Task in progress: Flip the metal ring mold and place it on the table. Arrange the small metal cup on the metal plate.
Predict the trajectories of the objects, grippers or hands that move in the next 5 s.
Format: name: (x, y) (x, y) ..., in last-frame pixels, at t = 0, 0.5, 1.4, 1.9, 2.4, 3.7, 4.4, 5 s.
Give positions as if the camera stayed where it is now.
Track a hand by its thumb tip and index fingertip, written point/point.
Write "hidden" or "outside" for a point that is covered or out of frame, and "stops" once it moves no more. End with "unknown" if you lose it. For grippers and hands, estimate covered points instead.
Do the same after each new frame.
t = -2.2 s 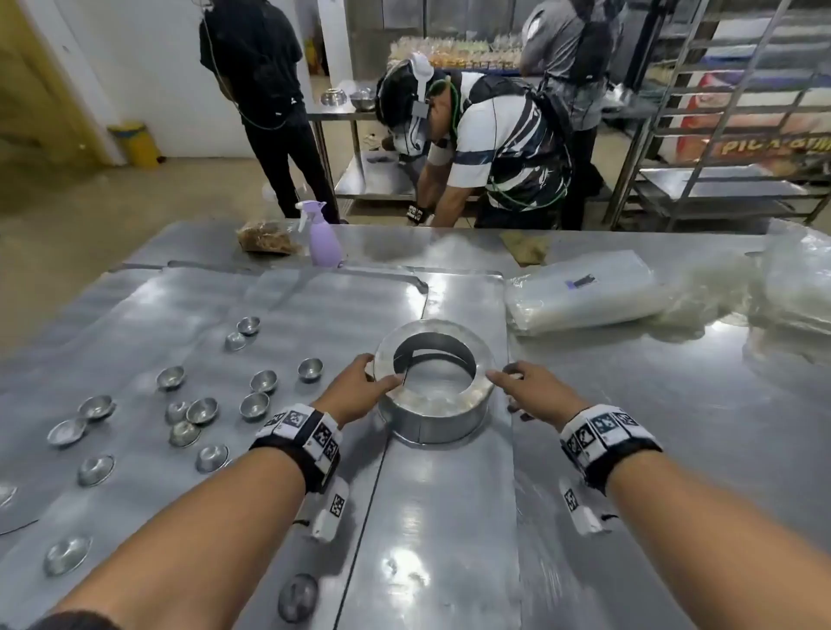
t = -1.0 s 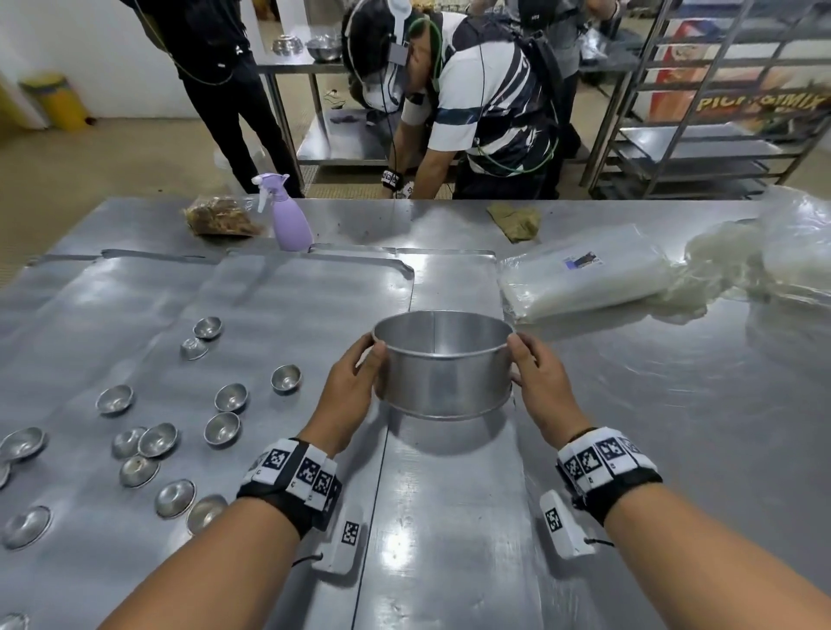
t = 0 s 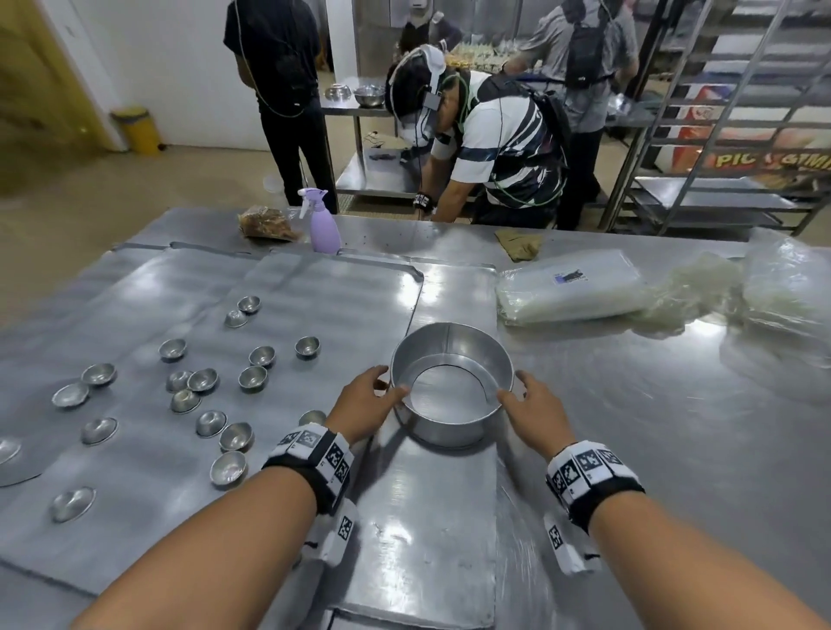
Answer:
round metal base plate: hidden (23, 442) (23, 442) (23, 442) (23, 442) (18, 433) outside outside
small metal cup: hidden outside outside outside (34, 387) (51, 374) stops
small metal cup: (70, 395) (70, 395) (70, 395) (68, 394) (128, 359) (135, 355) stops
small metal cup: (6, 451) (6, 451) (6, 451) (6, 451) (6, 451) (39, 429) (76, 409) (104, 393)
left hand: (405, 383)/(388, 366) (241, 464)/(235, 470) outside outside (34, 395)/(40, 369) outside outside outside
right hand: (499, 390)/(511, 374) (290, 459)/(298, 453) (53, 413)/(78, 398) (56, 409)/(54, 387) (124, 361)/(128, 348) (21, 430)/(23, 425) (11, 389)/(43, 389) outside

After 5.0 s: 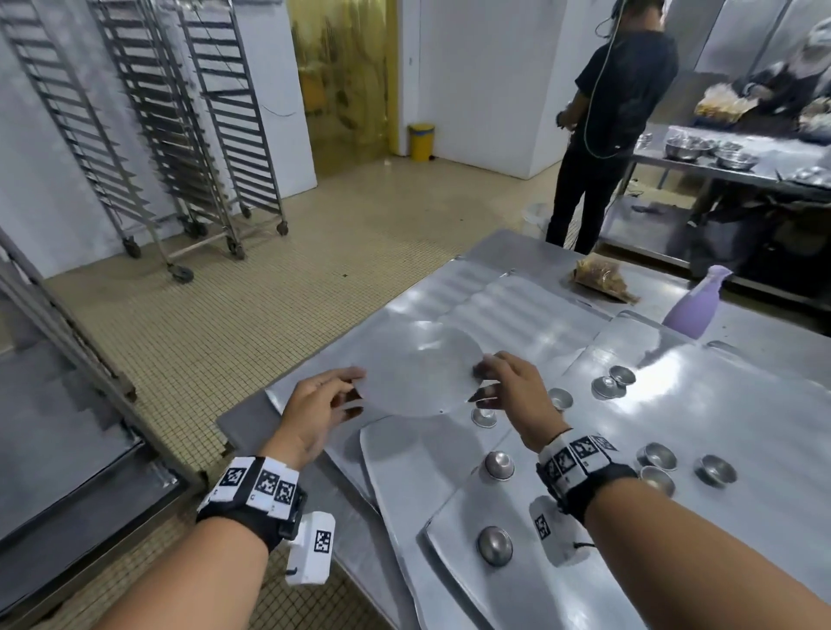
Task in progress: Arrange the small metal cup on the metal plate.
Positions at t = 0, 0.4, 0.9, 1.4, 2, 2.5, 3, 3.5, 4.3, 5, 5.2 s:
round metal base plate: (418, 369) (473, 416) (762, 543) outside outside outside outside outside outside outside outside
left hand: (350, 385)/(364, 376) (421, 437)/(419, 391) (714, 548)/(700, 486) outside outside outside outside outside outside outside outside
right hand: (486, 362)/(479, 376) (529, 444)/(535, 400) outside outside outside outside outside outside outside outside outside

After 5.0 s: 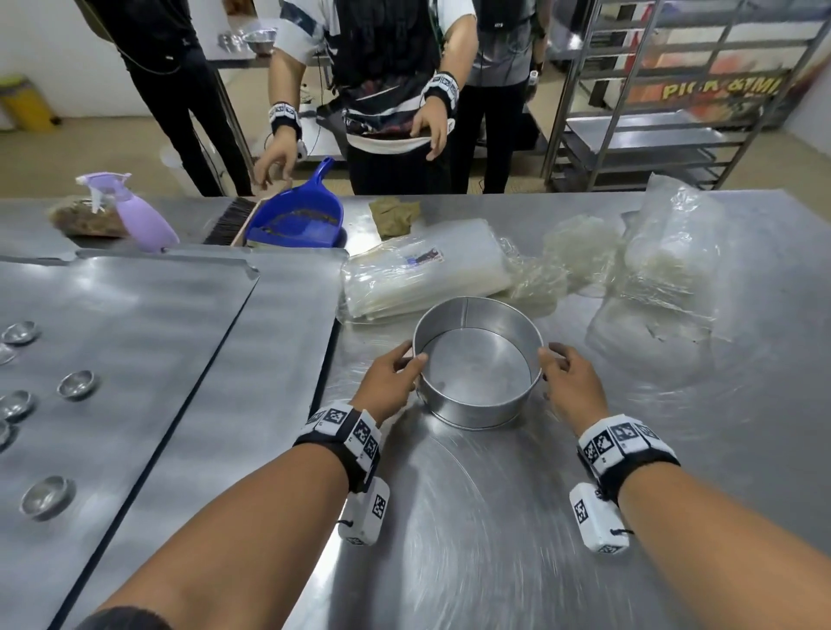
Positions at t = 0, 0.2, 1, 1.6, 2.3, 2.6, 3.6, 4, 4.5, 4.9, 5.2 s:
small metal cup: outside outside outside outside (193, 494) (339, 494) (482, 444) (485, 444) stops
small metal cup: (45, 496) (45, 496) (45, 496) (48, 495) (250, 482) (395, 484) (519, 444) stops
left hand: (422, 352)/(413, 336) (392, 361)/(382, 356) outside outside (189, 518)/(187, 479) (345, 520)/(341, 481) (498, 458)/(479, 441) (502, 459)/(484, 439) (478, 462)/(459, 435) (278, 498)/(268, 506) (4, 625)/(0, 620)
right hand: (540, 347)/(546, 345) (516, 339)/(519, 335) (49, 525)/(65, 498) (26, 514)/(47, 472) (230, 502)/(252, 472) (380, 500)/(395, 468) (517, 459)/(519, 446) (517, 459)/(518, 442) (510, 450)/(520, 426) (311, 478)/(315, 469) (87, 557)/(98, 549)

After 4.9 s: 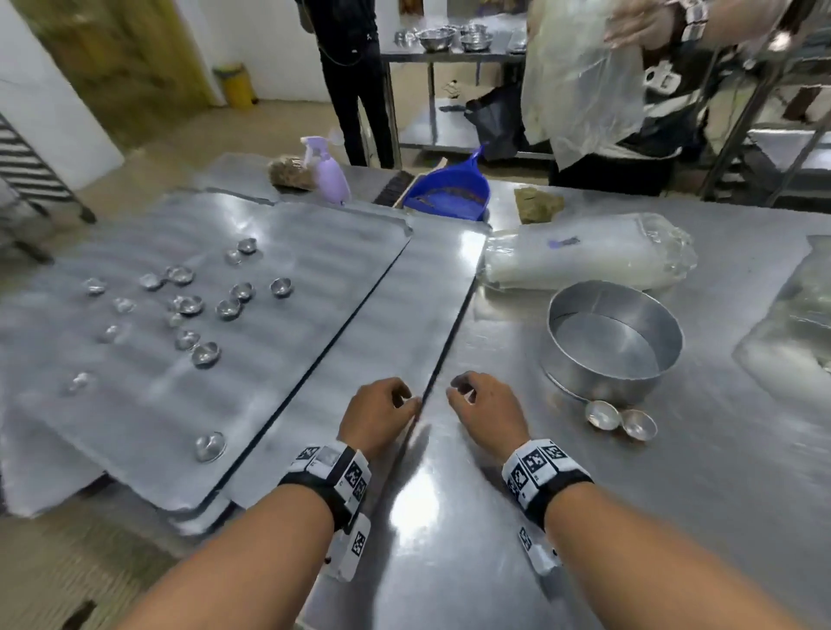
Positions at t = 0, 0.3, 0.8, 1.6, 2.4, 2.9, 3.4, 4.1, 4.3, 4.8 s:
small metal cup: (209, 446) (193, 433) (168, 414) (145, 396) (297, 378) (451, 400) (504, 418) (527, 396) (530, 396) (537, 395)
small metal cup: (205, 353) (205, 353) (205, 353) (208, 356) (361, 378) (513, 422) (547, 429) (561, 409) (565, 408) (570, 408)
left hand: (421, 396)/(411, 401) (245, 416)/(241, 413) (169, 417)/(170, 399) (157, 401)/(143, 375) (305, 393)/(302, 368) (460, 420)/(458, 390) (509, 434)/(505, 396) (530, 409)/(524, 400) (533, 406)/(530, 393) (540, 405)/(538, 394)
right hand: (450, 388)/(451, 385) (296, 390)/(299, 390) (204, 368)/(217, 343) (194, 366)/(204, 344) (342, 390)/(356, 361) (493, 434)/(511, 405) (542, 441)/(551, 422) (554, 415)/(563, 403) (557, 412)/(568, 402) (567, 411)/(573, 410)

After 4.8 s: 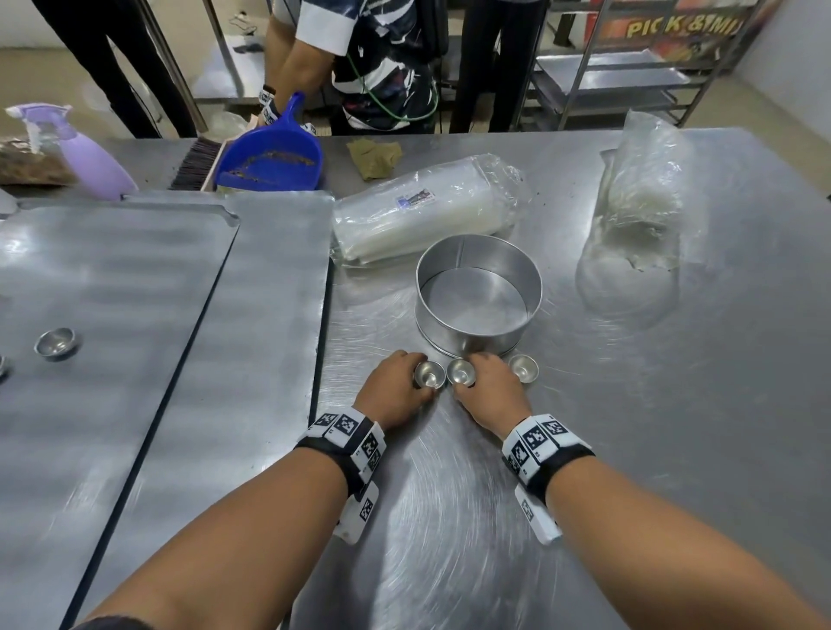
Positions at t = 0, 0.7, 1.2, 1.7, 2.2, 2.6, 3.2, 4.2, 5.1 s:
small metal cup: outside outside outside outside outside outside (36, 413) (426, 453) (504, 408)
small metal cup: (55, 343) (55, 343) (55, 343) (55, 343) (53, 356) (50, 366) (94, 388) (483, 453) (548, 407)
left hand: (434, 386)/(429, 373) (382, 388)/(367, 365) (81, 458)/(69, 449) outside outside outside (48, 424)/(31, 393) (441, 474)/(435, 442) (526, 424)/(505, 405)
right hand: (460, 381)/(465, 377) (400, 371)/(404, 356) (161, 409)/(173, 395) (38, 379)/(56, 354) (49, 376)/(62, 364) (40, 388)/(53, 334) (89, 408)/(102, 372) (475, 467)/(480, 422) (530, 419)/(540, 393)

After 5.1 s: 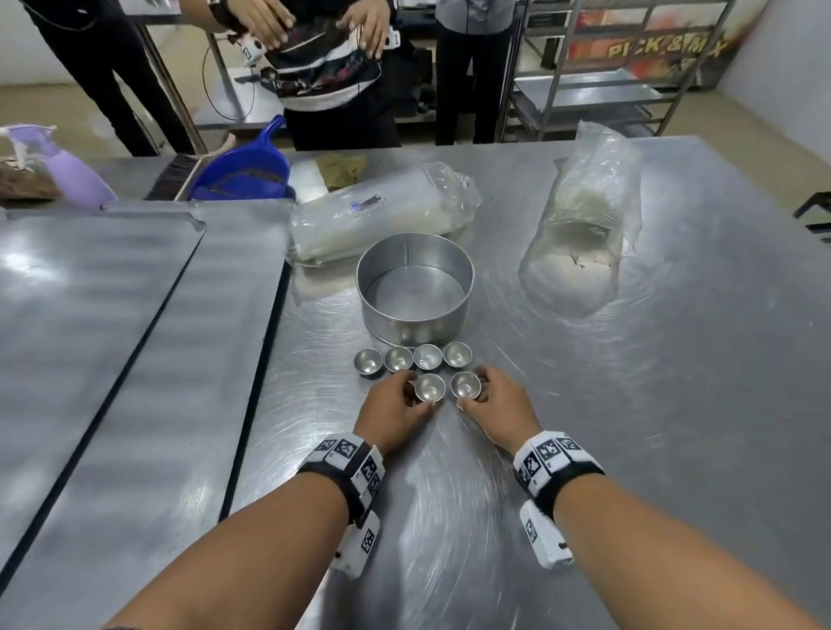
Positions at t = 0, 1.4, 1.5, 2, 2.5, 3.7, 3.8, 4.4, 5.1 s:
small metal cup: outside outside outside outside hidden outside outside outside (166, 405)
small metal cup: outside outside outside outside outside outside outside outside (237, 389)
left hand: (443, 399)/(428, 384) (425, 397)/(409, 377) (404, 397)/(392, 386) (73, 455)/(66, 461) outside outside outside outside (176, 427)/(175, 389)
right hand: (456, 399)/(469, 376) (454, 379)/(462, 364) (433, 374)/(438, 363) (129, 411)/(144, 397) outside outside outside outside (220, 416)/(232, 375)

